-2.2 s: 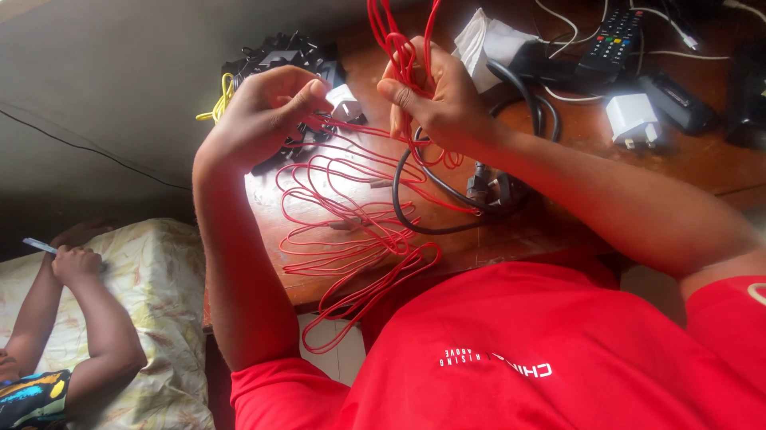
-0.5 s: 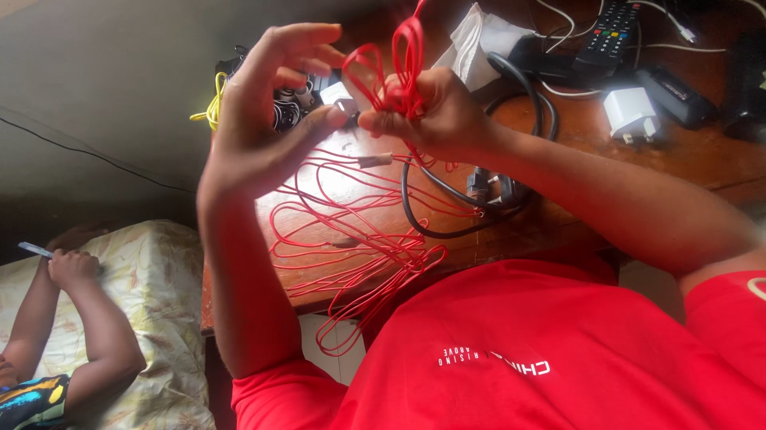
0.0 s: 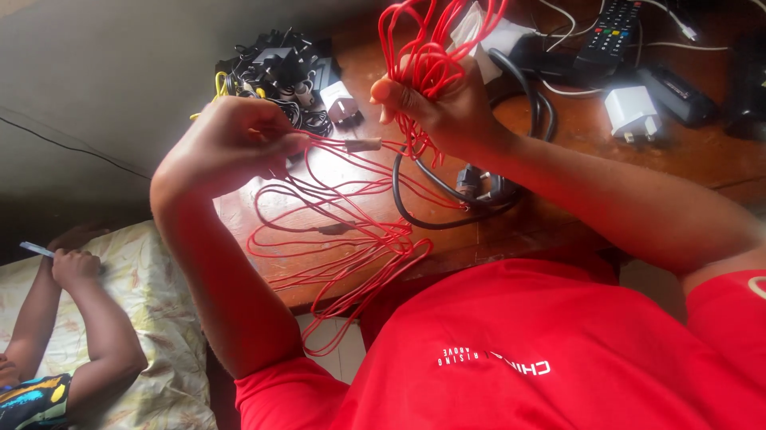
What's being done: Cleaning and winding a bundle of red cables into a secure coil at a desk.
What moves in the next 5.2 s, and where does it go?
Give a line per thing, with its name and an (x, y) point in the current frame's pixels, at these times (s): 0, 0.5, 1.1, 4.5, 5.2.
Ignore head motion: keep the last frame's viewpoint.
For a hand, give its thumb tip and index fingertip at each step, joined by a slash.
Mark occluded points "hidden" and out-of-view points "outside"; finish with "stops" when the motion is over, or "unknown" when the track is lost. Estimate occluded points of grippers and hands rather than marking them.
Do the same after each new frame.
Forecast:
red cable bundle: (419, 86) (448, 101) (401, 146) (366, 2) (439, 106)
left hand: (304, 144)/(293, 149) (272, 131)/(265, 130) (351, 123)/(327, 137) (347, 34)/outside (387, 126)/(382, 109)
right hand: (382, 88)/(382, 98) (389, 114)/(391, 109) (371, 150)/(353, 115) (389, 35)/(389, 27) (412, 146)/(431, 143)

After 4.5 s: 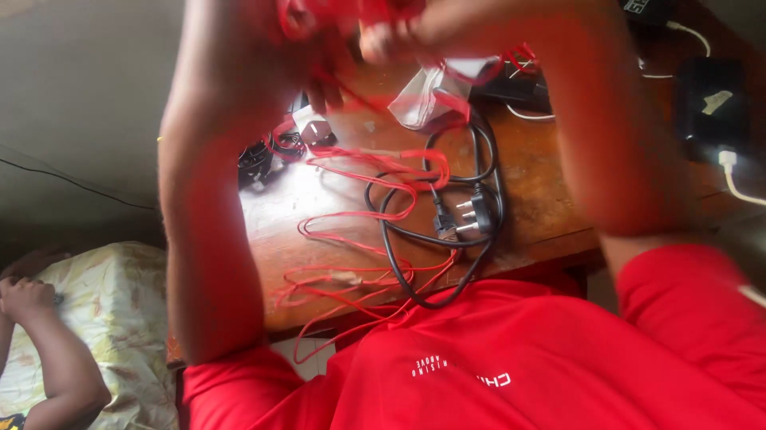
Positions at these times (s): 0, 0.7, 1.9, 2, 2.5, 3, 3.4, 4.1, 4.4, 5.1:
red cable bundle: (353, 24) (423, 121) (420, 135) (417, 114) outside outside outside outside outside outside
left hand: (336, 54)/(336, 9) (374, 141)/(368, 124) (389, 144)/(374, 146) (382, 121)/(372, 129) outside outside outside outside outside outside
right hand: (375, 55)/(374, 47) (397, 159)/(416, 156) (404, 163)/(404, 156) (397, 153)/(393, 140) (364, 7)/outside (382, 24)/outside outside (347, 4)/outside (367, 31)/outside (349, 19)/outside

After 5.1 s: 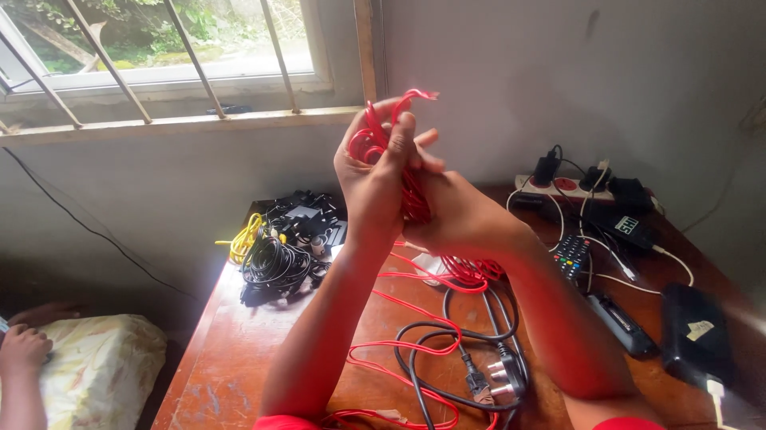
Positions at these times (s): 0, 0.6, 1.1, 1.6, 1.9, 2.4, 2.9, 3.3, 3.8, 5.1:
red cable bundle: (407, 179) (385, 179) (376, 199) (397, 212) (404, 222) (401, 218) (395, 220) (392, 200) (391, 194) (399, 209)
left hand: (408, 118)/(407, 100) (348, 95)/(358, 113) (303, 107)/(327, 135) (382, 113)/(383, 139) (412, 124)/(398, 152) (360, 113)/(386, 128) (367, 111)/(381, 129) (347, 109)/(368, 112) (356, 103)/(378, 113) (374, 103)/(392, 110)
right hand: (394, 228)/(379, 172) (389, 229)/(391, 179) (374, 220)/(369, 186) (384, 251)/(387, 206) (390, 266)/(386, 226) (388, 266)/(403, 230) (387, 260)/(394, 220) (392, 242)/(402, 213) (387, 223)/(385, 194) (382, 248)/(404, 132)

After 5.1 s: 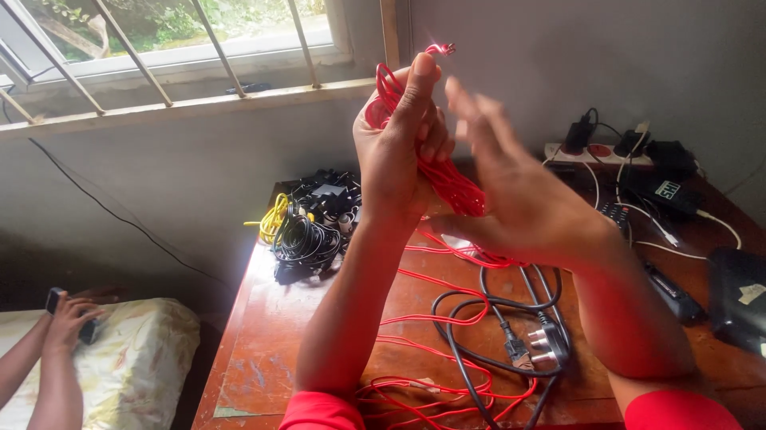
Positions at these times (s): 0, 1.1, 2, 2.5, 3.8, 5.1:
left hand: (417, 67)/(433, 75) (399, 78)/(415, 91) (405, 83)/(423, 96) (411, 85)/(422, 101) (410, 84)/(422, 111) (416, 82)/(436, 94)
right hand: (430, 219)/(453, 95) (426, 198)/(428, 162) (437, 201)/(437, 167) (454, 204)/(452, 169) (447, 202)/(451, 169) (438, 199)/(435, 166)

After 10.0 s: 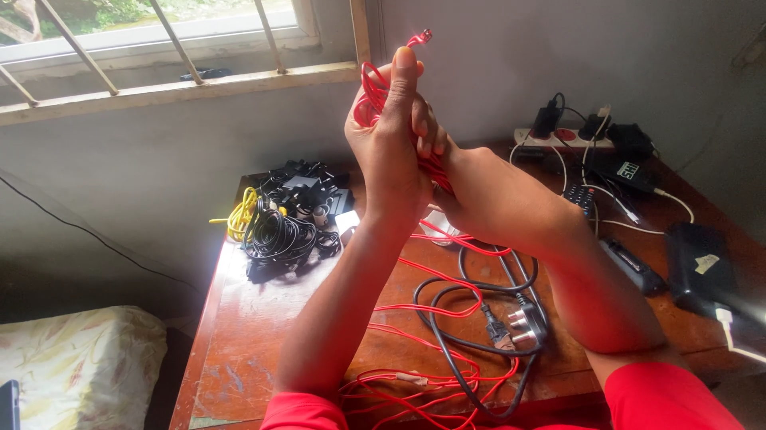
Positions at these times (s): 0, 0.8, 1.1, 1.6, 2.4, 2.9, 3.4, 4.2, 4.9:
left hand: (399, 61)/(419, 74) (399, 61)/(421, 74) (399, 63)/(421, 74) (400, 62)/(420, 71) (399, 63)/(418, 75) (401, 64)/(421, 73) (406, 84)/(407, 114) (401, 86)/(407, 115) (398, 83)/(406, 118)
right hand: (423, 187)/(416, 142) (420, 188)/(415, 144) (423, 186)/(416, 146) (423, 186)/(416, 148) (425, 188)/(414, 142) (422, 189)/(416, 135) (427, 192)/(417, 138) (431, 201)/(423, 152) (430, 203)/(421, 160)

